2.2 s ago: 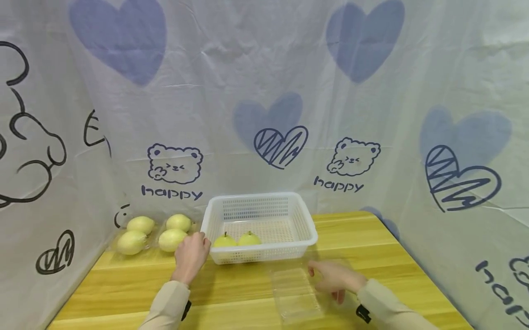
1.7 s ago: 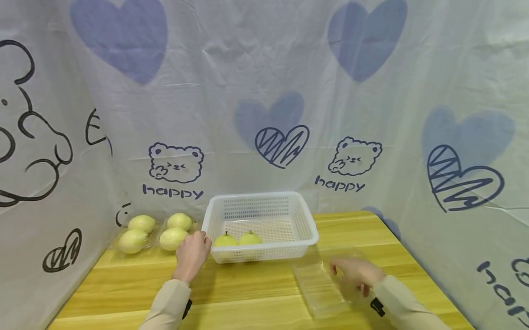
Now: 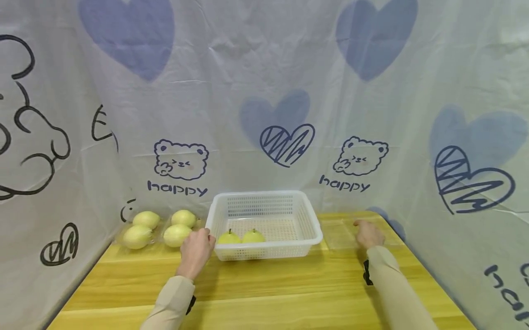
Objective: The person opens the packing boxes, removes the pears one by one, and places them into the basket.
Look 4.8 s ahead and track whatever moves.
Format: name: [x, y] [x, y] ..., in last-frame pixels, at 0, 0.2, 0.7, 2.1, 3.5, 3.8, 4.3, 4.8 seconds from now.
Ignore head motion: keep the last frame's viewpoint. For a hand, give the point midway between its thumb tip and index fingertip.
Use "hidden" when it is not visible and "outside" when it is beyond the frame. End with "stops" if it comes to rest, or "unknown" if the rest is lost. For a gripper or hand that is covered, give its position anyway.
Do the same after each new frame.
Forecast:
clear plastic clamshell box: [180, 229] [180, 229] [180, 229] [180, 229] [180, 234] [182, 236] [181, 244] [178, 255]
yellow pear: [177, 236] [177, 236] [177, 236] [177, 236] hidden [179, 244] [179, 254] [174, 265]
yellow pear: [184, 219] [184, 219] [184, 219] [184, 219] [184, 227] [183, 227] [181, 234] [179, 243]
left hand: [211, 234] [211, 235] [211, 235] [196, 232] [188, 231] [178, 232] [175, 238] [170, 243]
right hand: [351, 224] [352, 225] [352, 223] [311, 229] [303, 238] stops

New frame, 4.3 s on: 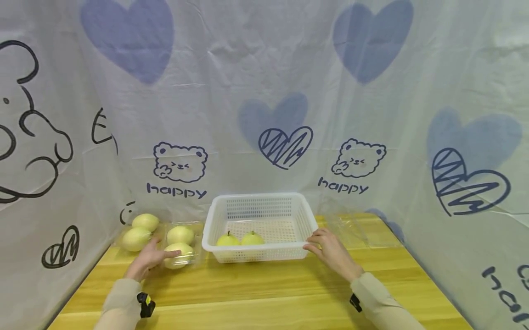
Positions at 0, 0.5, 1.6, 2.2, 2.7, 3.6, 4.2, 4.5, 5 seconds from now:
clear plastic clamshell box: [180, 246] [177, 257] [182, 288] [207, 295] [235, 293] [254, 290] stops
yellow pear: [178, 256] [173, 267] [175, 302] [200, 310] [230, 307] [252, 302] stops
yellow pear: [180, 236] [178, 245] [183, 273] [207, 279] [232, 277] [249, 273] stops
left hand: [174, 240] [169, 245] [174, 266] [196, 270] [221, 271] [239, 269] [233, 287] [233, 294] [235, 299]
right hand: [301, 240] [301, 240] [301, 240] [301, 241] [291, 243] [254, 288] [237, 297] stops

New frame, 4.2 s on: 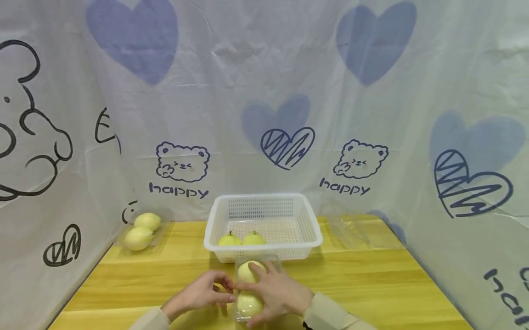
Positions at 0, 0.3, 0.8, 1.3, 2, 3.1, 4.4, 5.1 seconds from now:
left hand: [234, 286] [234, 294] [236, 299] [235, 307] [236, 292] [239, 257] stops
right hand: [238, 297] [239, 296] [242, 296] [241, 296] [241, 294] [240, 295] [248, 294] [267, 273]

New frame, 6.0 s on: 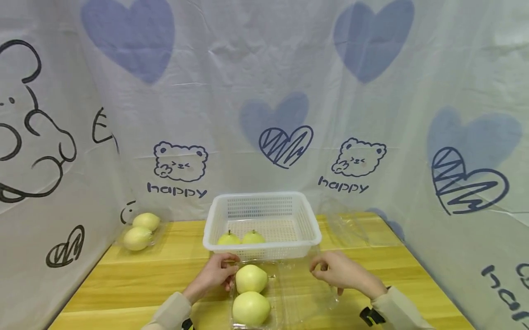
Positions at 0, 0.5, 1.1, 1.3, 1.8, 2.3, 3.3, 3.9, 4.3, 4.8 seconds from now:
yellow pear: [251, 309] [251, 309] [251, 309] [251, 309] [251, 309] [259, 301] [269, 300] [268, 287] [263, 268] [253, 253]
left hand: [240, 258] [241, 259] [241, 262] [241, 262] [246, 268] [261, 288] [279, 292] [278, 272] [267, 252] [259, 241]
right hand: [305, 267] [316, 278] [316, 272] [314, 265] [304, 241] [297, 239] stops

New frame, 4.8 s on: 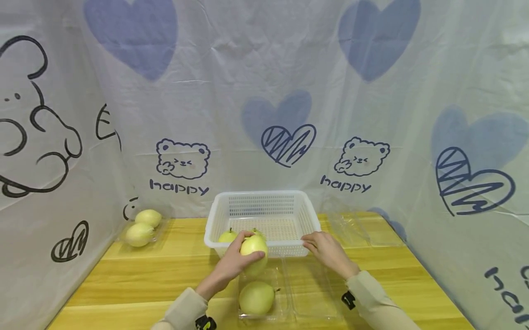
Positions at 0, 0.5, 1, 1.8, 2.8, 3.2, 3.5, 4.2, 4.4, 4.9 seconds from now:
yellow pear: [254, 251] [240, 234] [227, 214] [230, 209] [235, 215] [233, 220] [233, 221] stops
left hand: [260, 239] [242, 214] [233, 205] [242, 213] [244, 221] [244, 222] [243, 221] [239, 219] [237, 221] [226, 220]

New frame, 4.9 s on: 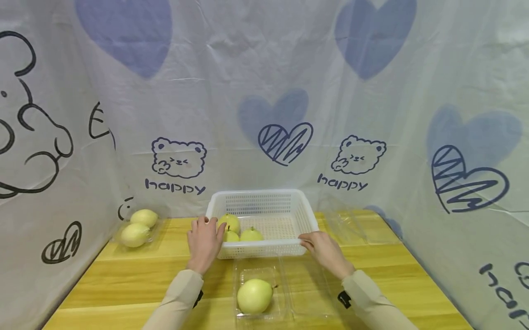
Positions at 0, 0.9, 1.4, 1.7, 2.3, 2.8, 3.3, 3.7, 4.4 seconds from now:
yellow pear: [255, 296] [255, 296] [255, 296] [254, 298] [258, 288] [255, 284] [252, 281] [254, 282] [265, 268]
left hand: [223, 220] [210, 224] [210, 229] stops
right hand: [295, 236] [289, 247] [259, 283] [253, 292] [255, 284] [249, 281] [246, 278] [247, 280] [258, 266]

